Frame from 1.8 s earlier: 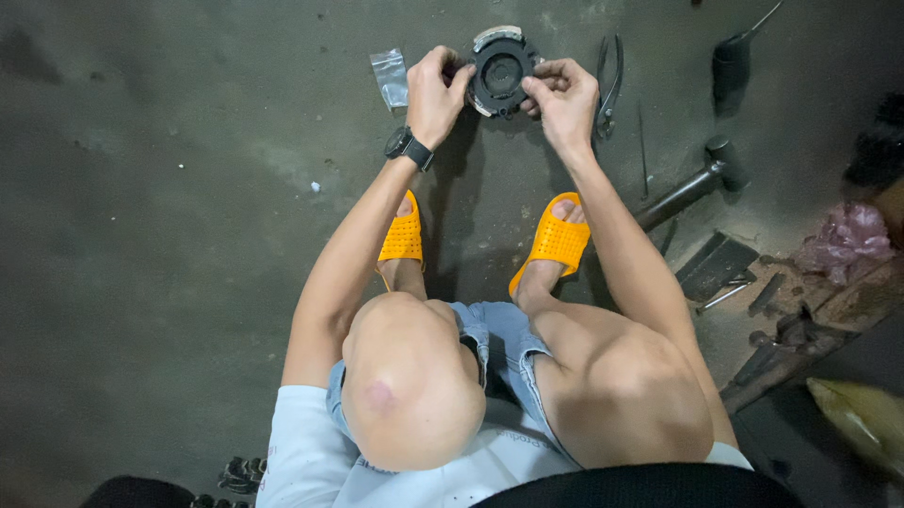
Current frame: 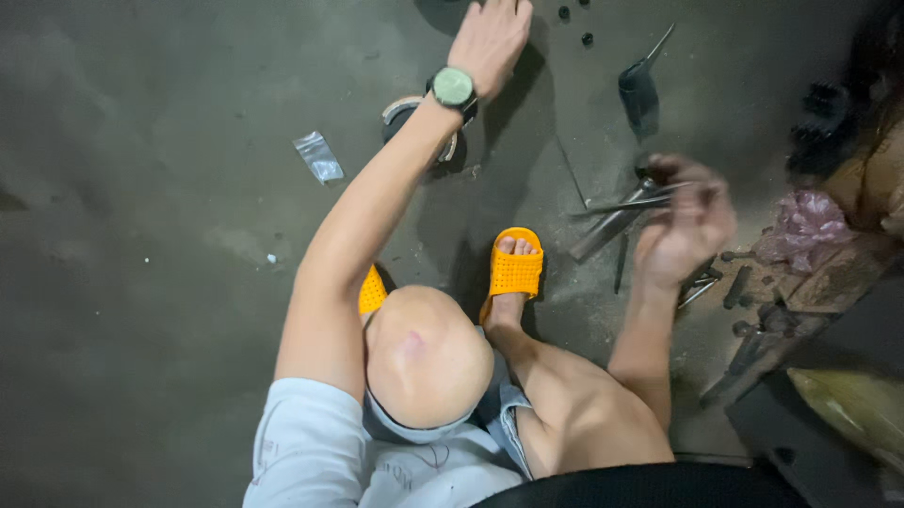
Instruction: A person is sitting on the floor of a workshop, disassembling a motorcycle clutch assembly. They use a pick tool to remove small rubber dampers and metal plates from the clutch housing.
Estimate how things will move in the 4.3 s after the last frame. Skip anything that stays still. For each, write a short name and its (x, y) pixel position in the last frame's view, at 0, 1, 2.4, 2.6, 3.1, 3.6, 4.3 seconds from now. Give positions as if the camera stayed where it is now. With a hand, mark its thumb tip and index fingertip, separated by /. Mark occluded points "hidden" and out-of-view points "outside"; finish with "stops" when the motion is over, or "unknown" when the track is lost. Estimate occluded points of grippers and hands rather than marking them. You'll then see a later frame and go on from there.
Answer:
round clutch shoe assembly: (420, 131) (420, 131) (420, 131) (420, 131) (436, 133) (437, 149) (454, 129)
bent-nose pliers with black handles: (643, 200) (430, 161) (438, 175) (507, 184) (472, 198) (465, 193) (476, 184)
right hand: (664, 186)/(656, 179) (436, 157)/(428, 162) (441, 178)/(438, 188) (485, 176)/(483, 173) (468, 210)/(475, 211) (458, 200)/(476, 210) (466, 189)/(474, 202)

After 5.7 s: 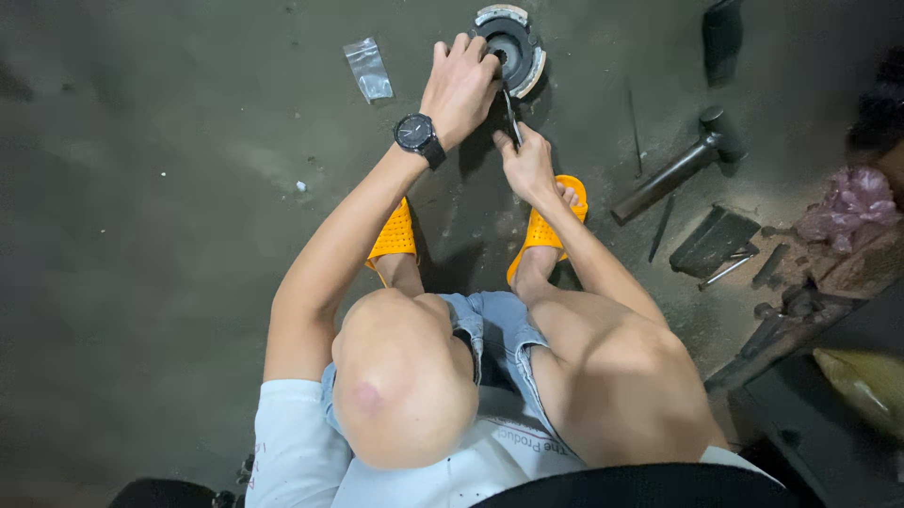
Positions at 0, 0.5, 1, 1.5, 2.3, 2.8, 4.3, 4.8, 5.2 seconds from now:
round clutch shoe assembly: (504, 52) (503, 55) (504, 52) (502, 39) (501, 37) (498, 42) (496, 28) (486, 38) (486, 38)
bent-nose pliers with black handles: (514, 123) (518, 123) (522, 130) (524, 103) (520, 90) (521, 105) outside (535, 89) (520, 60)
left hand: (497, 82)/(488, 76) (498, 98)/(488, 80) (486, 80)/(494, 76) (481, 81)/(492, 74) (484, 80)/(491, 71) (482, 81)/(490, 78) (472, 48)/(481, 7) (506, 83)/(508, 79) (460, 34)/(462, 31)
right hand: (498, 132)/(510, 146) (504, 129)/(512, 142) (516, 138)/(522, 152) (522, 93)/(524, 116) (522, 95)/(544, 103) (522, 99)/(538, 104) outside (530, 78)/(527, 107) (518, 74)/(511, 97)

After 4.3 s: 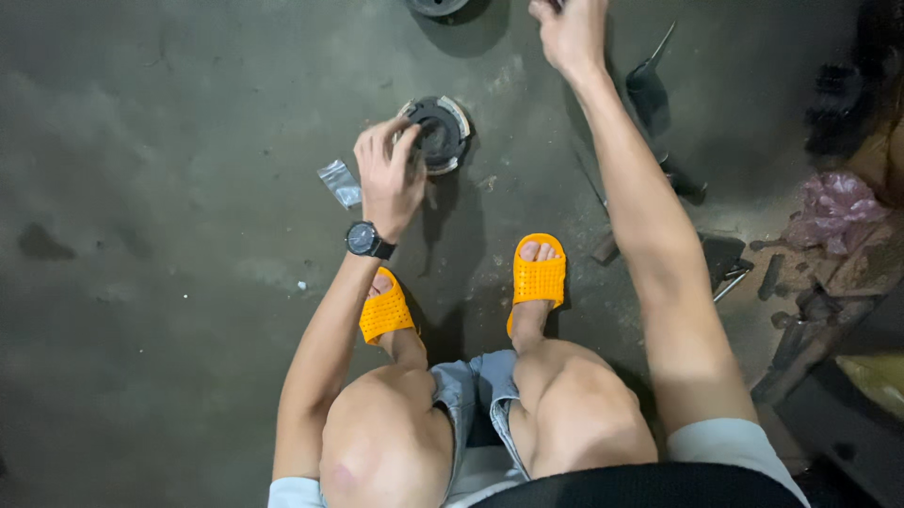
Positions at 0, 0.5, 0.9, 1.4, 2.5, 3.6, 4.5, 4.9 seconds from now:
round clutch shoe assembly: (432, 135) (424, 148) (424, 148) (424, 148) (424, 148) (446, 162) (460, 145) (459, 151)
bent-nose pliers with black handles: (555, 4) (478, 177) (455, 162) (439, 175) (529, 180) (483, 195) stops
left hand: (417, 154)/(414, 125) (451, 178)/(452, 173) (398, 155)/(398, 152) (404, 166)/(406, 170) (401, 143)/(376, 115) (452, 197)/(436, 116) (408, 179)/(405, 183) (452, 183)/(445, 180)
right hand: (531, 7)/outside (471, 169)/(475, 191) (454, 175)/(457, 189) (433, 186)/(462, 206) (503, 187)/(510, 203) (474, 203)/(491, 217) (476, 200)/(483, 215) (475, 201)/(482, 215)

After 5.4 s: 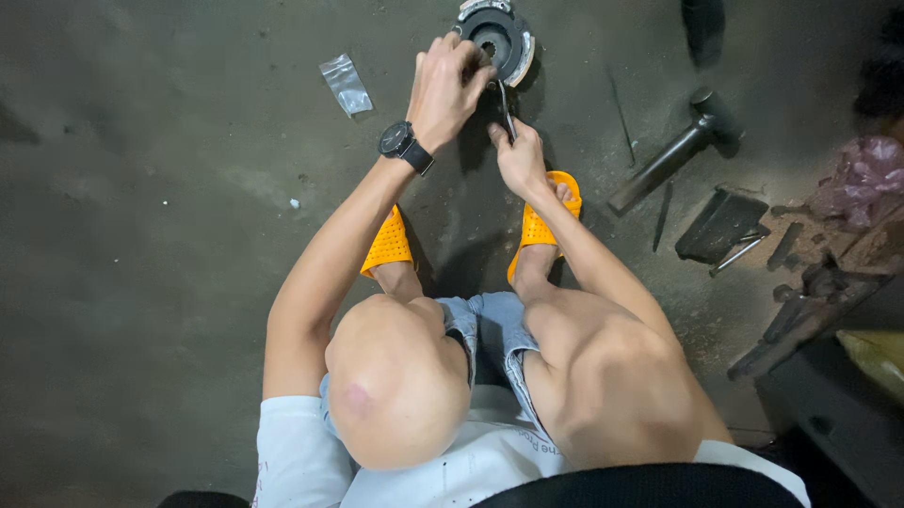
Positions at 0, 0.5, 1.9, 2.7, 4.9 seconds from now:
round clutch shoe assembly: (492, 45) (493, 46) (479, 33) (483, 36) (465, 34)
bent-nose pliers with black handles: (507, 114) (507, 114) (505, 100) (503, 88) outside
left hand: (490, 67)/(482, 69) (486, 70)/(481, 72) (461, 84)/(472, 74) (462, 76)/(468, 68) (449, 99)/(451, 76)
right hand: (495, 125)/(495, 133) (494, 128)/(493, 135) (500, 89)/(505, 114) (507, 88)/(529, 88) outside

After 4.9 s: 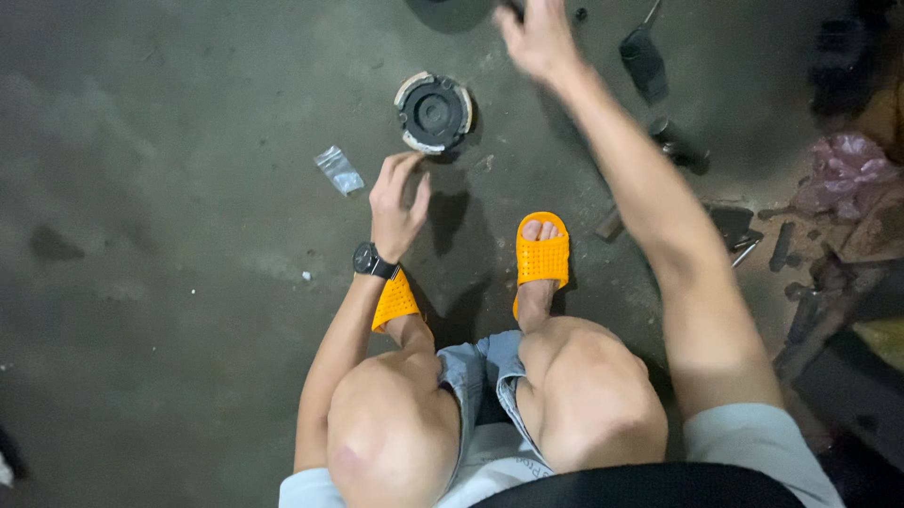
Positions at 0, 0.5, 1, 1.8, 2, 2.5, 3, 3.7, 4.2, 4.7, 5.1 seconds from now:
round clutch shoe assembly: (434, 113) (434, 113) (434, 113) (434, 113) (434, 113) (434, 113) (444, 120) (452, 129) stops
bent-nose pliers with black handles: (514, 10) (456, 147) (421, 156) (421, 159) (424, 160) (503, 165) (485, 184) (478, 173) stops
left hand: (423, 174)/(422, 156) (414, 157)/(419, 148) (369, 141)/(367, 130) (392, 157)/(392, 159) (395, 163)/(395, 167) (351, 122)/(358, 113) (442, 158)/(437, 74) (448, 176)/(435, 97) (366, 121)/(358, 119) (393, 140)/(401, 136) (427, 163)/(429, 155)
right hand: (486, 37)/(484, 46) (433, 163)/(439, 166) (420, 169)/(426, 185) (421, 171)/(439, 181) (424, 174)/(442, 188) (485, 171)/(488, 179) (480, 192)/(485, 192) (470, 183)/(490, 199) (472, 182)/(487, 198) stops

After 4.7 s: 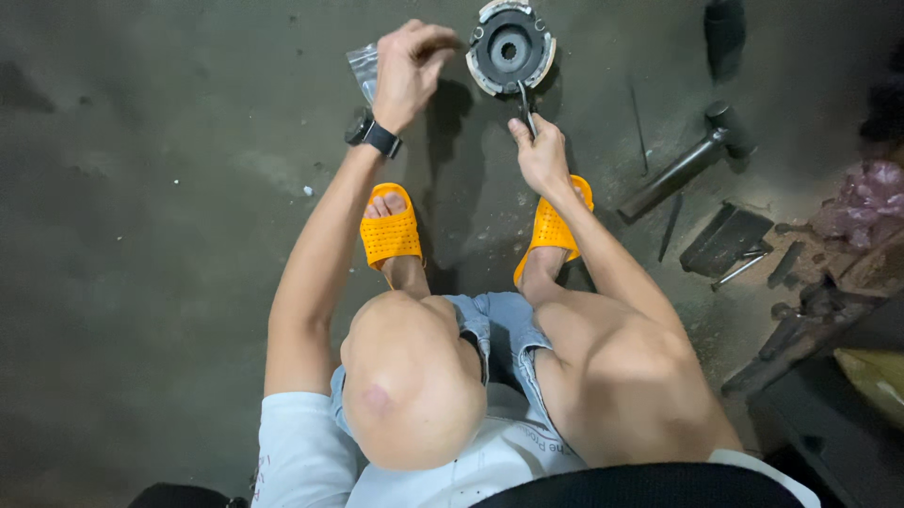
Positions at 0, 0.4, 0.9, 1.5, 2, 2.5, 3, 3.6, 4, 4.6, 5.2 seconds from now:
round clutch shoe assembly: (510, 49) (510, 49) (509, 51) (512, 54) (526, 45) (522, 42) (524, 35) (523, 43) (519, 45) (517, 28) (499, 7)
bent-nose pliers with black handles: (528, 113) (528, 113) (527, 116) (522, 119) (525, 116) (526, 105) (530, 102) (525, 110) (530, 112) (542, 116) (534, 84)
left hand: (448, 46)/(459, 42) (482, 79)/(484, 72) (481, 79)/(482, 81) (500, 73)/(498, 69) (510, 81)/(507, 61) (517, 78)/(504, 75) (512, 87)/(506, 64) (514, 96)/(499, 66) (514, 101)/(506, 79) (504, 71)/(505, 64) (490, 61)/(496, 54)
right hand: (514, 120)/(526, 142) (512, 121)/(521, 139) (510, 123)/(523, 142) (509, 127)/(520, 143) (519, 129)/(514, 128) (520, 123)/(523, 131) (518, 120)/(524, 133) (520, 120)/(519, 127) (522, 121)/(522, 133) (534, 126)/(539, 131) (536, 70)/(544, 82)

